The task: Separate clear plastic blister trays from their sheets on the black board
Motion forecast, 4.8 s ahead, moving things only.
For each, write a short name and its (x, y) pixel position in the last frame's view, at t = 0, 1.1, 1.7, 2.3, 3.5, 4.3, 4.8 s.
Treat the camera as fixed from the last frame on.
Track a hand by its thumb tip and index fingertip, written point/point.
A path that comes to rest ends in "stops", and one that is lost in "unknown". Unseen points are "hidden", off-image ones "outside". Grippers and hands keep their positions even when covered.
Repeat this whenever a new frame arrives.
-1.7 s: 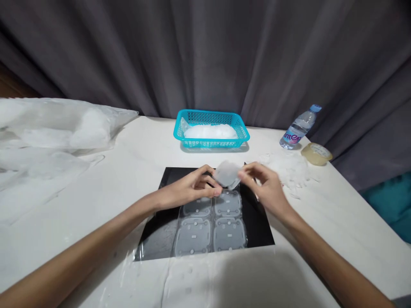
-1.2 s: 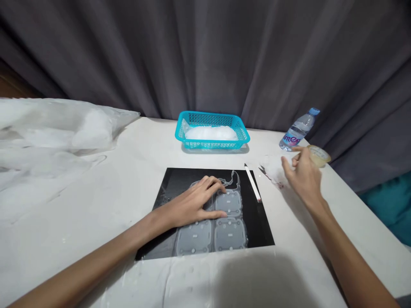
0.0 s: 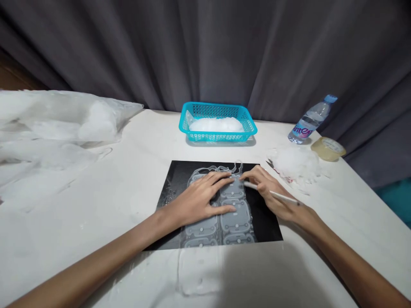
white craft knife: (271, 193) (265, 205) (267, 210) (263, 220) (253, 178) stops
clear plastic blister tray: (232, 188) (232, 188) (232, 188) (232, 188) (230, 173) (226, 170) (224, 175)
left hand: (236, 211)/(237, 180) (235, 208)/(236, 181) (235, 208)/(238, 181) (236, 207)/(236, 176) (233, 170)/(229, 174) (225, 164)/(221, 166) (228, 183)/(223, 176)
right hand: (254, 184)/(242, 185) (242, 203)/(238, 205) (245, 206)/(241, 207) (242, 198)/(231, 192) (259, 174)/(253, 171) (229, 183)/(230, 179) (229, 183)/(232, 190)

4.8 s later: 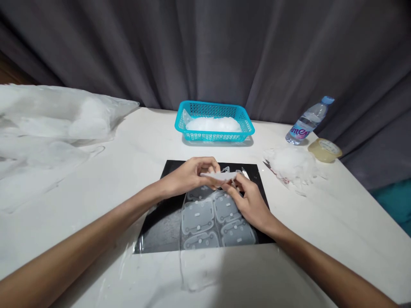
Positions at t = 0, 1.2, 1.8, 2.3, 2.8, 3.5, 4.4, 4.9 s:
clear plastic blister tray: (220, 176) (210, 185) (201, 180) (210, 187) (216, 184) (224, 176) (197, 135) hidden
left hand: (224, 185)/(218, 177) (225, 179)/(216, 183) (213, 166)/(208, 171) (218, 170)/(216, 178) (215, 184)/(222, 173) (220, 179)/(223, 169) (197, 131)/(200, 131) (200, 196)/(205, 178)
right hand: (224, 184)/(228, 191) (228, 185)/(223, 188) (240, 177)/(236, 169) (227, 186)/(226, 188) (231, 182)/(232, 188) (234, 184)/(232, 186) (240, 180)/(237, 182) (249, 179)/(247, 170)

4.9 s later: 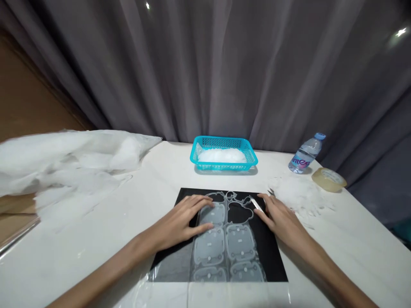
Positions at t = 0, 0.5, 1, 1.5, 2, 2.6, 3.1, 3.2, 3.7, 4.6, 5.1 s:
white craft knife: (258, 207) (261, 219) (241, 233) (234, 231) (234, 233) (233, 245) (234, 249) (234, 250) (262, 188) (251, 218) (245, 210)
clear plastic blister tray: (213, 215) (209, 216) (208, 215) (208, 215) (208, 215) (208, 215) (208, 215) (208, 215) (238, 183) (200, 204) (200, 210)
left hand: (213, 222)/(217, 204) (211, 232)/(215, 204) (209, 236)/(214, 202) (211, 231)/(216, 207) (213, 236)/(218, 209) (213, 235)/(220, 208) (213, 233)/(213, 206) (211, 228)/(201, 210) (210, 227)/(196, 238) (211, 209)/(206, 209) (211, 216)/(206, 206)
right hand: (258, 207)/(256, 197) (264, 210)/(251, 203) (230, 223)/(216, 220) (218, 230)/(217, 230) (219, 233)/(215, 232) (219, 234)/(214, 234) (218, 233)/(209, 225) (218, 232)/(209, 223) (246, 179)/(243, 180) (253, 204)/(248, 204) (214, 219)/(215, 224)

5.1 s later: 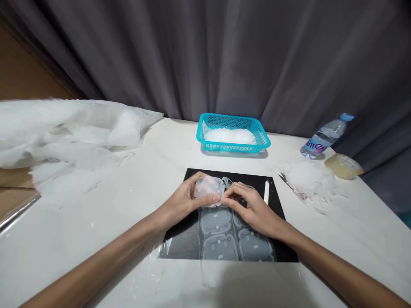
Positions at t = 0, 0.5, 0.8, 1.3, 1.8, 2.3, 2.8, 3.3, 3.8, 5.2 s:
white craft knife: (266, 193) (266, 193) (266, 193) (266, 193) (266, 193) (266, 193) (266, 193) (285, 199) (286, 217) (276, 227)
clear plastic tray sheet: (234, 231) (237, 228) (239, 229) (239, 235) (237, 228) (235, 226) (235, 223) (229, 214) (229, 213) (226, 216)
clear plastic blister tray: (209, 191) (201, 204) (204, 204) (184, 181) (210, 208) (244, 157) hidden hidden hidden hidden
clear plastic blister tray: hidden hidden hidden hidden hidden (250, 211) (249, 209) (245, 200) (246, 199) (242, 199)
left hand: (222, 197)/(214, 187) (212, 208)/(207, 205) (216, 202)/(205, 207) (198, 172)/(194, 177) (216, 196)/(214, 201) (226, 223)/(229, 199) (225, 226)/(223, 191) (219, 203)/(207, 170) (238, 230)/(242, 202) (241, 226)/(241, 199)
right hand: (223, 200)/(224, 205) (230, 194)/(230, 193) (222, 201)/(217, 200) (227, 203)/(225, 211) (224, 201)/(223, 199) (255, 147)/(256, 151) (251, 158)/(253, 157) (277, 194)/(266, 176) (272, 204)/(271, 198) (253, 221)/(244, 219)

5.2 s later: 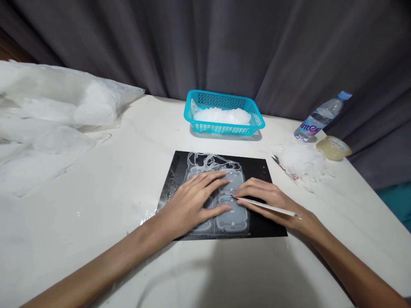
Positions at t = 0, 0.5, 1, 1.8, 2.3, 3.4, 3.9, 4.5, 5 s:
white craft knife: (267, 207) (269, 217) (263, 218) (286, 186) (276, 188) (259, 187) stops
clear plastic blister tray: (231, 182) (231, 182) (231, 182) (233, 167) (226, 185) (229, 191) (237, 195) (234, 197) (234, 197)
left hand: (231, 208)/(231, 182) (231, 208)/(230, 183) (231, 207)/(230, 176) (229, 195)/(225, 157) (221, 187)/(224, 187) (229, 196)/(232, 192) (232, 192)/(237, 199) (233, 194)/(235, 198) (232, 193)/(232, 199)
right hand: (243, 203)/(234, 201) (245, 203)/(235, 200) (239, 203)/(230, 191) (252, 177)/(239, 172) (267, 173)/(257, 171) (244, 193)/(240, 189) (246, 188)/(244, 195) (244, 195)/(242, 198) (244, 193)/(242, 199)

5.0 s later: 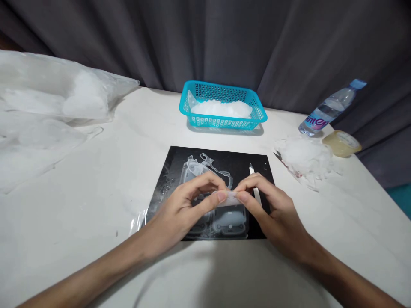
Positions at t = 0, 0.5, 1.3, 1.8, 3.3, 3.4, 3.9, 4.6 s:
clear plastic blister tray: (229, 198) (227, 198) (228, 199) (219, 203) (225, 195) (226, 194) (217, 199) (222, 200)
left hand: (227, 193)/(227, 199) (226, 198)/(228, 200) (221, 205)/(234, 204) (230, 199)/(226, 189) (214, 198)/(220, 199) (213, 196)/(218, 196) (215, 203)/(219, 200) (218, 204)/(225, 202)
right hand: (240, 193)/(237, 200) (239, 195)/(236, 198) (239, 202)/(236, 199) (235, 197)/(227, 194) (239, 197)/(233, 194) (235, 198)/(231, 193) (234, 199)/(228, 199) (230, 206)/(227, 198)

